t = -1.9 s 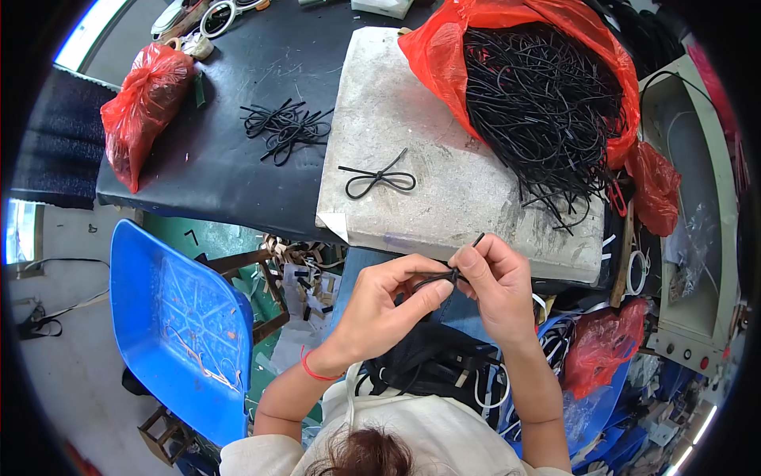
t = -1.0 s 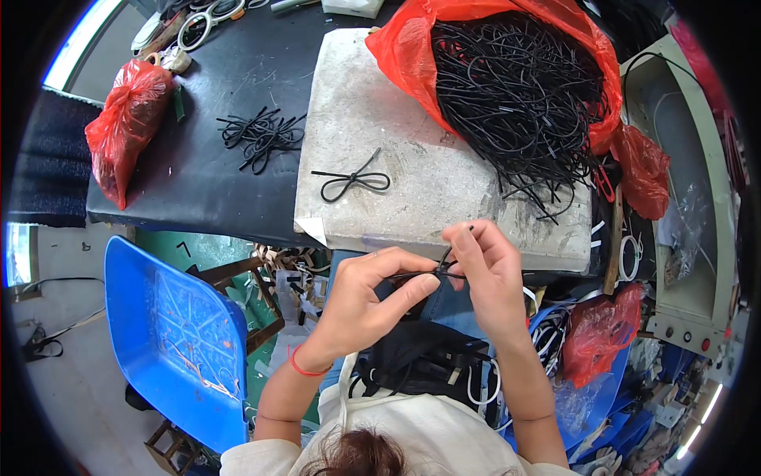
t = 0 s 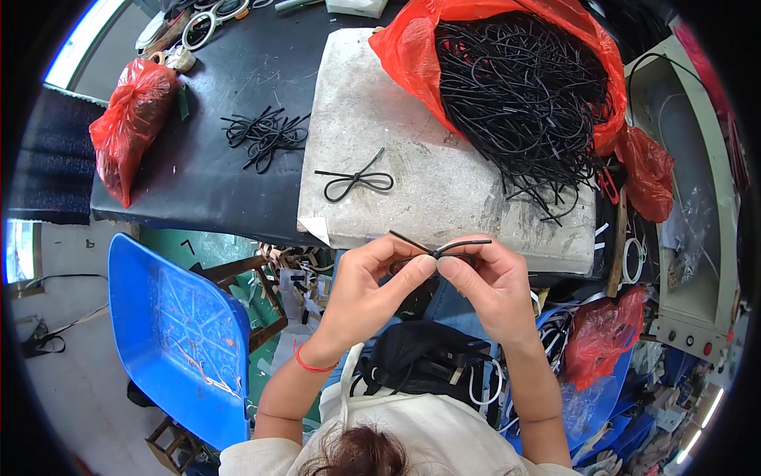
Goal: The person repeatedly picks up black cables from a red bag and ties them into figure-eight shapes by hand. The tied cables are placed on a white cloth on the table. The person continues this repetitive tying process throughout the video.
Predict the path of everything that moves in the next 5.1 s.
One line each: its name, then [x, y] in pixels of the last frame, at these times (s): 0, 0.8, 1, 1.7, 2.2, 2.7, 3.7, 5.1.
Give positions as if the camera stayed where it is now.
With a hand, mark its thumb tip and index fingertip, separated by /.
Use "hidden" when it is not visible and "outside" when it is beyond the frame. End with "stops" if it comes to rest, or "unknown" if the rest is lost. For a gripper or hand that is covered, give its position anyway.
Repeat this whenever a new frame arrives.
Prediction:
black cable: [436, 253] [426, 239] [435, 255] [429, 228] [445, 250] [436, 248] [437, 240] [451, 221]
left hand: [429, 262]/[427, 256] [429, 244]/[440, 233] [432, 253]/[444, 255] [418, 235]/[423, 221] [426, 257]/[426, 251] [419, 248]/[423, 242] [424, 242]/[430, 238] [438, 231]/[446, 217]
right hand: [448, 263]/[442, 253] [486, 230]/[484, 214] [450, 234]/[439, 232] [465, 239]/[459, 226] [434, 261]/[443, 242] [454, 241]/[443, 244] [464, 236]/[457, 233] [460, 242]/[465, 230]

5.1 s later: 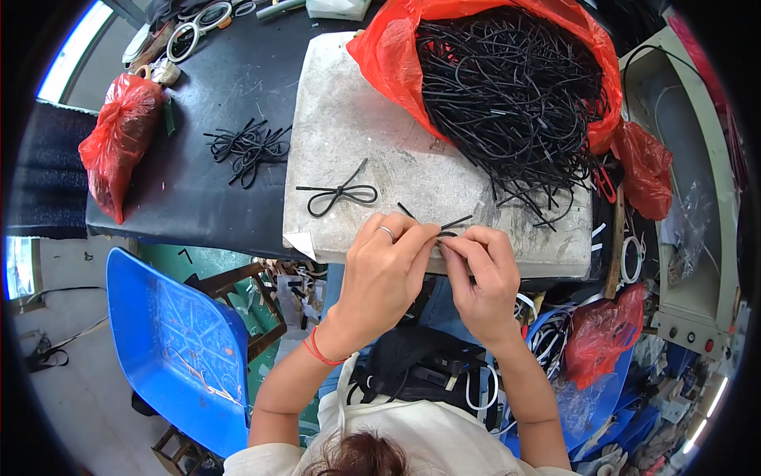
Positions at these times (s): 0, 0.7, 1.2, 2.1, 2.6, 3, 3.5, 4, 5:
black cable: hidden hidden hidden [448, 220] [442, 231] [415, 239] [419, 252] [417, 258] [428, 266]
left hand: [427, 242]/[434, 228] [404, 242]/[412, 222] [427, 241]/[436, 222] [410, 252]/[426, 216] [427, 278]/[439, 275] [418, 251]/[433, 249] [411, 261]/[423, 263] [416, 269]/[424, 271] [409, 281]/[417, 260]
right hand: [450, 252]/[455, 240] [457, 259]/[464, 241] [460, 248]/[467, 239] [458, 245]/[446, 231] [488, 234]/[498, 223] [447, 264]/[439, 244] [448, 271]/[441, 254] [443, 276]/[437, 258] [444, 280]/[436, 265]

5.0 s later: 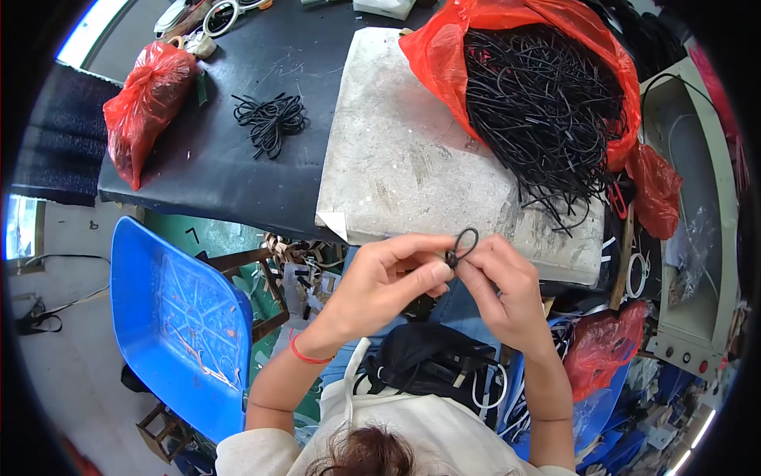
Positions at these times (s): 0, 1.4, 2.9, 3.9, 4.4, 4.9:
black cable: [454, 255] [458, 274] [465, 261] [480, 276] [458, 243] [464, 260]
left hand: [437, 267]/[444, 248] [454, 287]/[451, 253] [461, 270]/[459, 268] [471, 290]/[470, 277] [449, 251]/[453, 240] [465, 265]/[471, 261]
right hand: [468, 269]/[463, 254] [466, 247]/[464, 247] [473, 275]/[469, 265] [489, 238]/[488, 262] [474, 258]/[465, 255] [478, 243]/[464, 236]

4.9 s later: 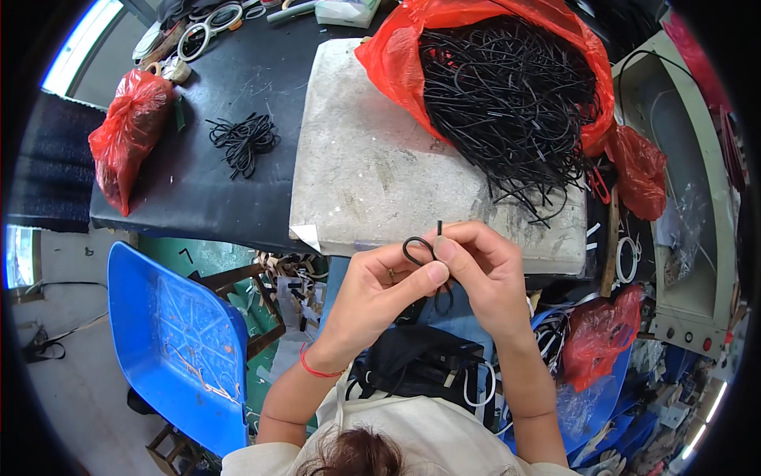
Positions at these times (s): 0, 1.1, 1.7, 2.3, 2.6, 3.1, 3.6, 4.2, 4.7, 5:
black cable: [435, 262] [434, 242] [425, 236] [430, 238] [368, 183] stops
black cable: hidden hidden hidden hidden hidden [491, 182] [507, 243] [476, 249] [427, 230] [411, 230]
left hand: [435, 267]/[443, 262] [418, 243]/[424, 238] [387, 226]/[406, 222] [405, 237]/[405, 233] [350, 190]/[341, 179] [443, 262]/[453, 245] [487, 263]/[499, 243] [438, 274]/[446, 274] [423, 243]/[435, 231] [400, 235]/[411, 228]
right hand: [446, 243]/[433, 238] [447, 238]/[447, 237] [474, 223]/[443, 223] [422, 245]/[423, 234] [464, 188]/[466, 178] [506, 183]/[511, 169] [517, 245]/[527, 225] [510, 232]/[514, 214] [449, 255]/[447, 235] [448, 264]/[448, 244]

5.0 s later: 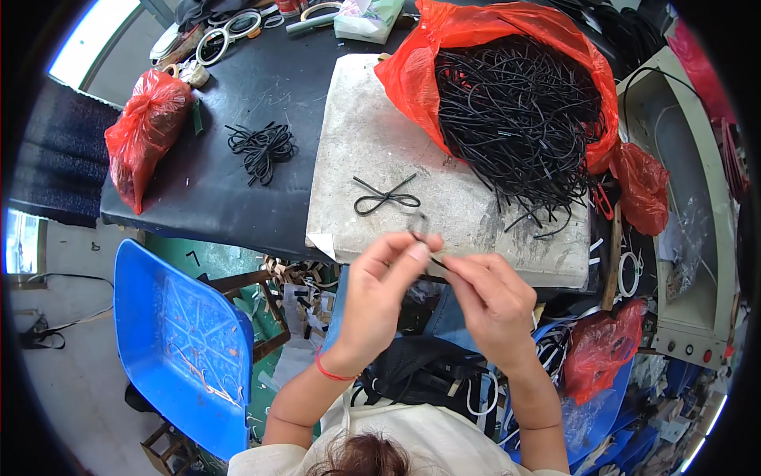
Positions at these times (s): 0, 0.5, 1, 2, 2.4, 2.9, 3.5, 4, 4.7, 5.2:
black cable: [424, 242] [439, 267] [446, 271] [441, 265] [455, 284] [461, 288] [447, 280] [441, 266] [436, 252] [447, 286]
left hand: [414, 246]/[424, 240] [434, 269]/[442, 271] [432, 278]/[442, 260] [432, 276]/[414, 242] [446, 298]/[434, 244] [450, 307]/[452, 294] [440, 292]/[441, 287] [435, 278]/[432, 273] [431, 258]/[439, 246] [446, 284]/[451, 287]
right hand: [458, 275]/[459, 256] [464, 283]/[455, 260] [462, 275]/[459, 261] [441, 268]/[450, 270] [461, 250]/[459, 254] [468, 244]/[469, 256] [455, 267]/[456, 278] [454, 270]/[448, 270] [449, 279]/[440, 276] [465, 256]/[452, 262]

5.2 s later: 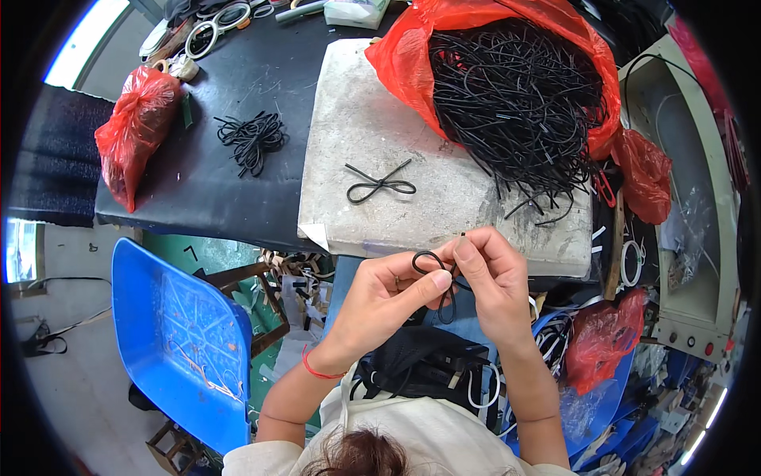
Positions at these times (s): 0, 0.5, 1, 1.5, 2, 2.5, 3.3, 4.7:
black cable: [445, 277] [431, 244] [450, 271] [439, 254] [442, 260] [441, 263] [425, 251] [364, 173]
left hand: [444, 275]/[449, 278] [423, 251]/[429, 240] [449, 284]/[453, 276] [434, 267]/[440, 265] [437, 265]/[438, 269] [432, 261]/[437, 257] [349, 219]/[418, 242] [354, 182]/[341, 166]
right hand: [463, 245]/[449, 252] [477, 248]/[467, 249] [459, 256]/[466, 274] [459, 259]/[452, 259] [454, 275]/[446, 266] [458, 266]/[450, 263] [496, 235]/[450, 241] [523, 172]/[528, 159]

